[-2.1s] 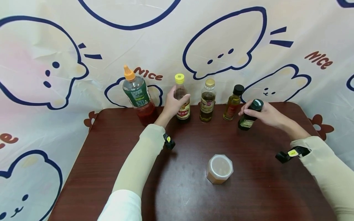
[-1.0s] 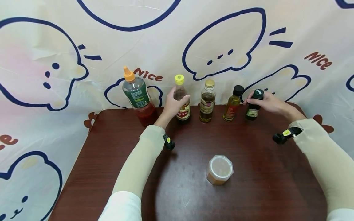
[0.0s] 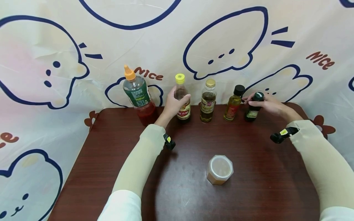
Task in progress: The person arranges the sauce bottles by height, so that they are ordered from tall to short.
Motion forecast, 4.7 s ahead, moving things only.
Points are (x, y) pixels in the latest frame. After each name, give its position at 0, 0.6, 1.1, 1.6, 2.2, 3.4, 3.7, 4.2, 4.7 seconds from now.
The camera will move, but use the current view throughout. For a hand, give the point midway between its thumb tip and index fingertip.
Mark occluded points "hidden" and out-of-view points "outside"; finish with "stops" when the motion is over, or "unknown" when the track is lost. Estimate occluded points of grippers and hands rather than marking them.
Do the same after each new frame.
right hand: (243, 102) (244, 103) (246, 104) (253, 104) (254, 103) (263, 127) (255, 140) (238, 152) (225, 160)

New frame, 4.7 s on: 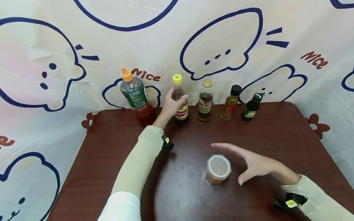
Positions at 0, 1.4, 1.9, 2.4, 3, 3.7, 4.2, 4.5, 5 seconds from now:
honey jar with white lid: (218, 169) (218, 169) (218, 170) (218, 170) (221, 164) (236, 148) (250, 136) (257, 131) (269, 123)
right hand: (222, 160) (212, 167) (211, 169) (211, 168) (213, 161) (229, 144) (245, 130) (253, 123) (266, 114)

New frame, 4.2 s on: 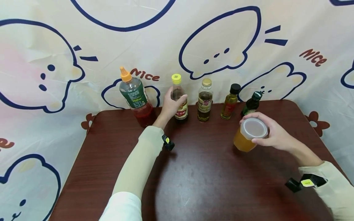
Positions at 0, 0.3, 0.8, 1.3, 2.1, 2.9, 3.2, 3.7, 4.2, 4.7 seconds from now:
honey jar with white lid: (250, 134) (257, 129) (269, 121) (276, 114) (275, 106) (272, 106) stops
right hand: (244, 129) (253, 121) (265, 112) (272, 103) (275, 94) (271, 95) (272, 94) (271, 93) (272, 94) (277, 92)

